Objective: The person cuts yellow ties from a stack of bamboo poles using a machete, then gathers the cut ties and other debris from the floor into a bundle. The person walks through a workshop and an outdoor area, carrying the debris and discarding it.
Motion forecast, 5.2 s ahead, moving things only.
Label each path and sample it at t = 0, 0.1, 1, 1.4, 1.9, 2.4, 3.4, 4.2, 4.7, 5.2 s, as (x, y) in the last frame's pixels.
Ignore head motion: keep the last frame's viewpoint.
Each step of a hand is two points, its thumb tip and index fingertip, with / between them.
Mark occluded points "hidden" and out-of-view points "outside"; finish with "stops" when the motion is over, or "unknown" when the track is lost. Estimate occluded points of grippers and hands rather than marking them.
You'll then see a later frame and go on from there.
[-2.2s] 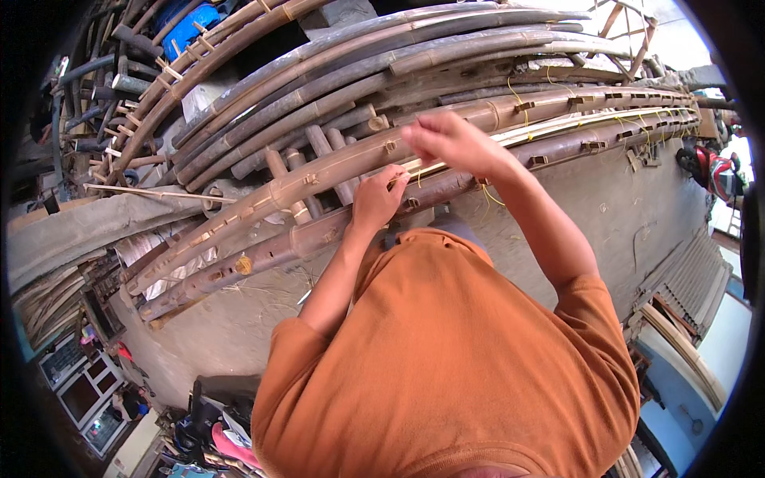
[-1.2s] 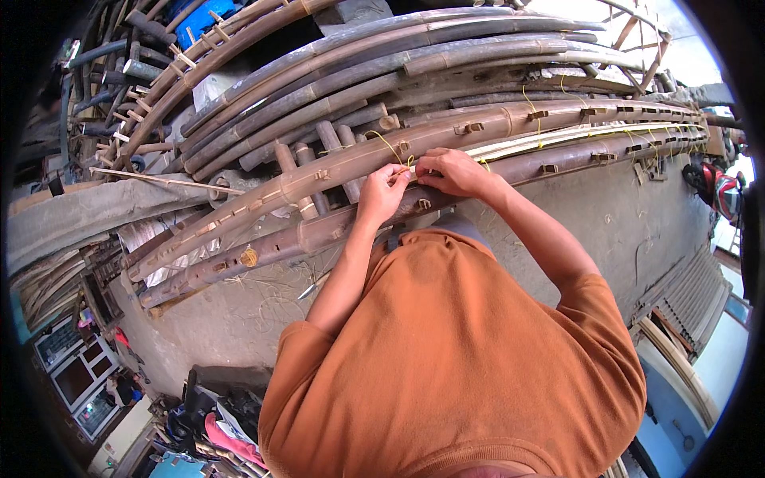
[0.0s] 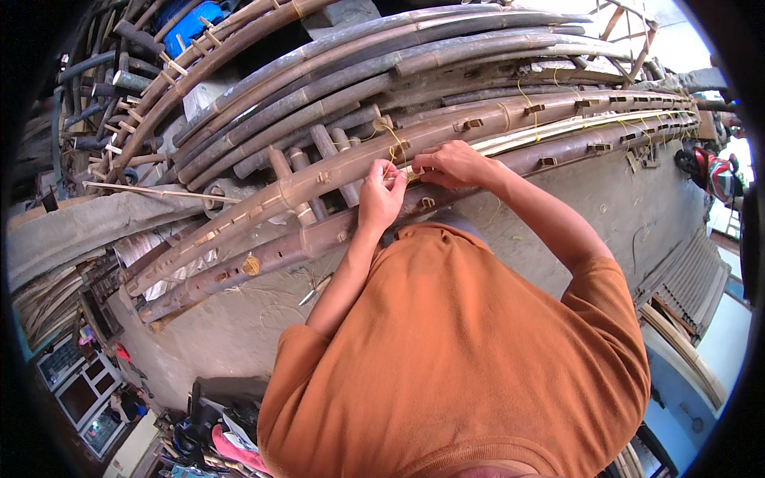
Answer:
yellow string: (398, 155) (403, 157) (407, 172) (405, 170) (414, 174) (417, 171) (415, 172) (420, 188) (414, 182) (418, 179)
left hand: (400, 173)/(396, 170) (407, 174)/(405, 168) (409, 172)/(411, 168) (402, 172)/(402, 168) (419, 179)/(418, 169) (414, 182)/(413, 174) (413, 179)/(410, 176) (416, 179)/(412, 175) (409, 179)/(404, 173) (410, 177)/(408, 169)
right hand: (428, 177)/(423, 169) (428, 177)/(425, 170) (425, 178)/(421, 171) (423, 161)/(419, 166) (435, 180)/(444, 178) (397, 137)/(419, 147) (437, 170)/(431, 171) (425, 169)/(424, 167) (416, 174)/(417, 170) (473, 147)/(463, 150)

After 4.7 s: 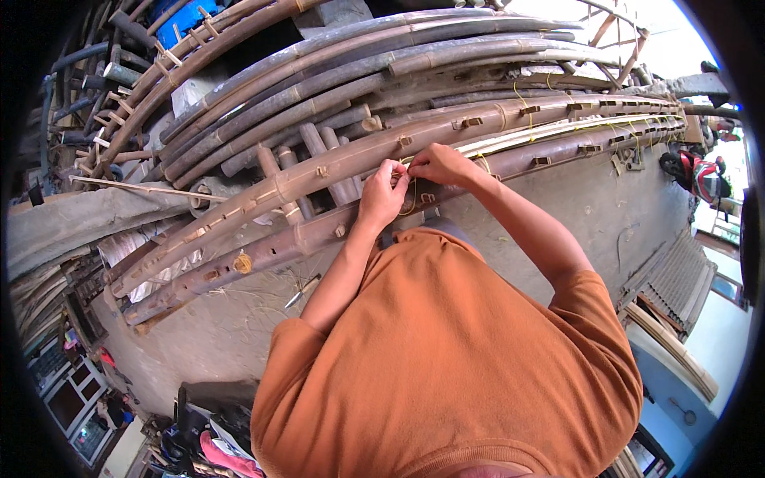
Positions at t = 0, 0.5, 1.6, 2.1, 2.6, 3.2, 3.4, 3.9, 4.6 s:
yellow string: (411, 179) (418, 176) (414, 170) (425, 171) (406, 167) (402, 167) (405, 167) (403, 168) (419, 166)
left hand: (407, 176)/(402, 170) (409, 174)/(406, 166) (411, 169)/(410, 166) (397, 140)/(400, 124) (407, 188)/(400, 182) (403, 171)/(396, 169) (402, 171)/(395, 171) (399, 175)/(396, 174) (412, 151)/(411, 167)
right hand: (414, 171)/(414, 167) (476, 144)/(465, 148) (457, 111)/(451, 94) (437, 172)/(433, 164) (416, 163)/(416, 160) (416, 170)/(417, 167) (417, 171)/(420, 167) (415, 176)/(414, 170) (416, 175)/(422, 173)

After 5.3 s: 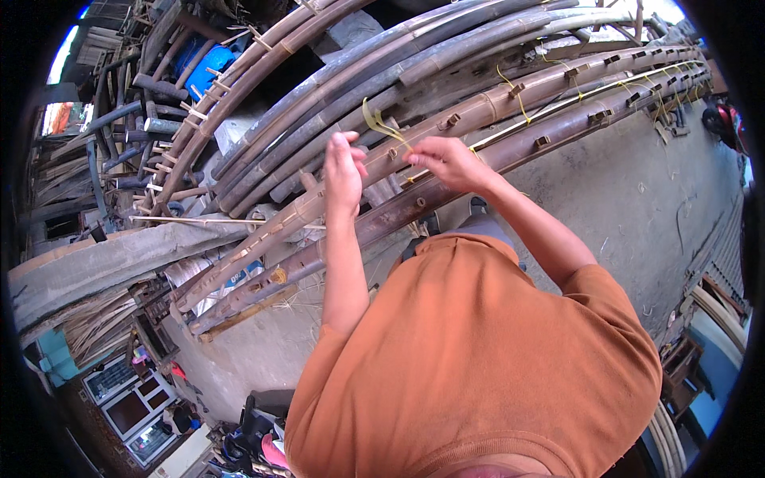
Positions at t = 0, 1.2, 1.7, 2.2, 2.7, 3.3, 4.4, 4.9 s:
pale bamboo slat panel: (540, 115) (540, 115) (540, 115) (540, 115) (540, 115) (540, 115) (624, 74) (630, 72)
yellow string: (394, 135) (400, 176) (379, 171) (380, 166) (385, 169) (371, 164) (371, 164) hidden
left hand: (344, 139)/(369, 142) (404, 180)/(402, 179) (383, 176)/(389, 179) (380, 159)/(380, 172) (399, 163)/(393, 174) (622, 130)/(616, 118) (632, 83)/(624, 77) (627, 82)/(623, 77)
right hand: (414, 163)/(408, 158) (412, 180)/(413, 177) (405, 180)/(410, 177) (404, 179)/(407, 174) (428, 191)/(427, 175) (598, 237)/(596, 235) (696, 94)/(698, 86) (667, 67)/(665, 67)

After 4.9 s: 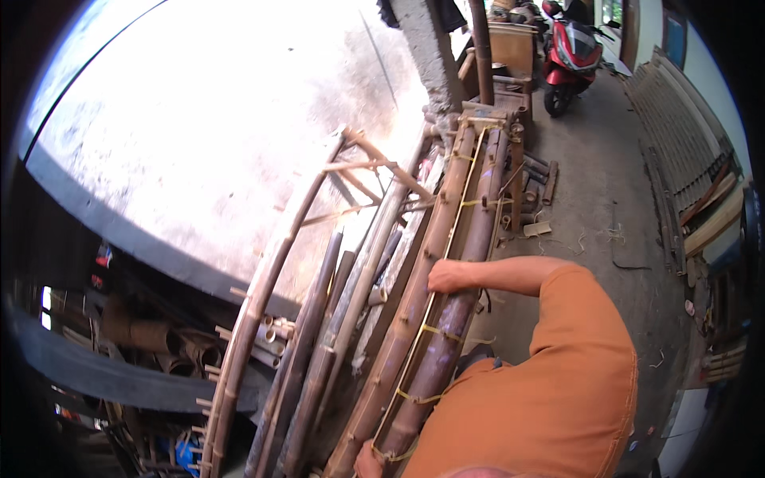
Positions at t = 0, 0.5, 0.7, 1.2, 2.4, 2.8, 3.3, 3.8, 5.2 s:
pale bamboo slat panel: (421, 335) (415, 343) (394, 331) (382, 360) (416, 396) (423, 402) outside stops
left hand: (375, 448)/(374, 438) (328, 447)/(326, 440) (276, 474)/(270, 466) outside/(276, 475) outside outside outside outside outside
right hand: (443, 286)/(443, 286) (434, 274)/(434, 270) (413, 222)/(412, 221) (402, 233)/(402, 231) (418, 362)/(409, 354) (405, 362)/(393, 356) (450, 388)/(434, 389) (442, 377)/(427, 382) outside

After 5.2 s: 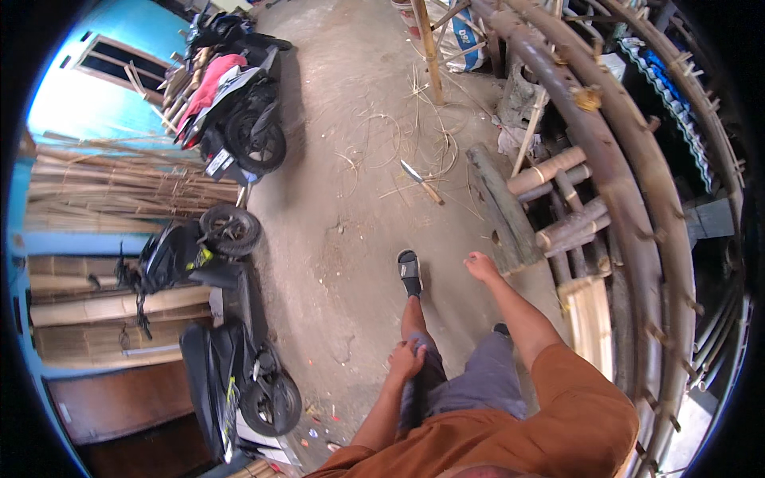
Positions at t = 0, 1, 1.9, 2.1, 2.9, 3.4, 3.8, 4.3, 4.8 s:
machete: (422, 183) (419, 200) (572, 344) (559, 340) (556, 406) (576, 384) (522, 388) (544, 450) (554, 414)
bunch of yellow tie offcuts: hidden hidden (546, 311) (531, 319) (547, 354) (546, 352) (544, 392) (545, 391) (540, 414)
left hand: (424, 348)/(416, 340) (402, 287)/(390, 278) (540, 315)/(540, 313) (523, 322)/(524, 320) (558, 334)/(560, 335) (545, 354)/(545, 353) (550, 384)/(550, 386) (558, 377)/(557, 381) (551, 404)/(549, 402)
right hand: (466, 263)/(473, 257) (421, 226)/(429, 219) (547, 369)/(553, 368) (543, 359)/(549, 356) (531, 420)/(531, 422) (556, 400)/(558, 400) (513, 389)/(514, 388) (525, 463)/(525, 463) (542, 415)/(543, 412)

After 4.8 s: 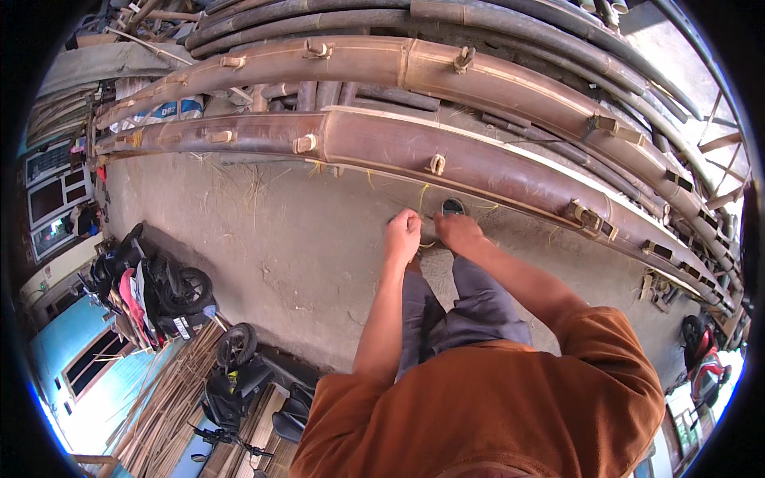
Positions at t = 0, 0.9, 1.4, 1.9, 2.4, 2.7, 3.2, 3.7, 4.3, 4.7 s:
machete: (430, 219) (522, 231) (465, 238) (586, 263) (522, 235) (551, 263) (620, 268) (615, 253) (587, 250) (637, 274)
bunch of yellow tie offcuts: (417, 234) (484, 208) (506, 239) (549, 239) (539, 250) (544, 262) (597, 238) (580, 243) (596, 260) (622, 257)
left hand: (412, 217)/(413, 216) (481, 209)/(482, 207) (505, 238)/(507, 239) (543, 214)/(546, 221) (535, 254)/(534, 251) (543, 259)/(547, 260) (588, 215)/(590, 209) (580, 249)/(583, 247) (596, 266)/(598, 266) (614, 239)/(616, 241)
right hand: (441, 227)/(444, 222) (539, 261)/(544, 259) (498, 256)/(502, 256) (595, 290)/(597, 289) (539, 250)/(540, 245) (563, 278)/(564, 275) (623, 289)/(623, 291) (626, 272)/(626, 270) (601, 266)/(602, 262) (642, 295)/(643, 296)

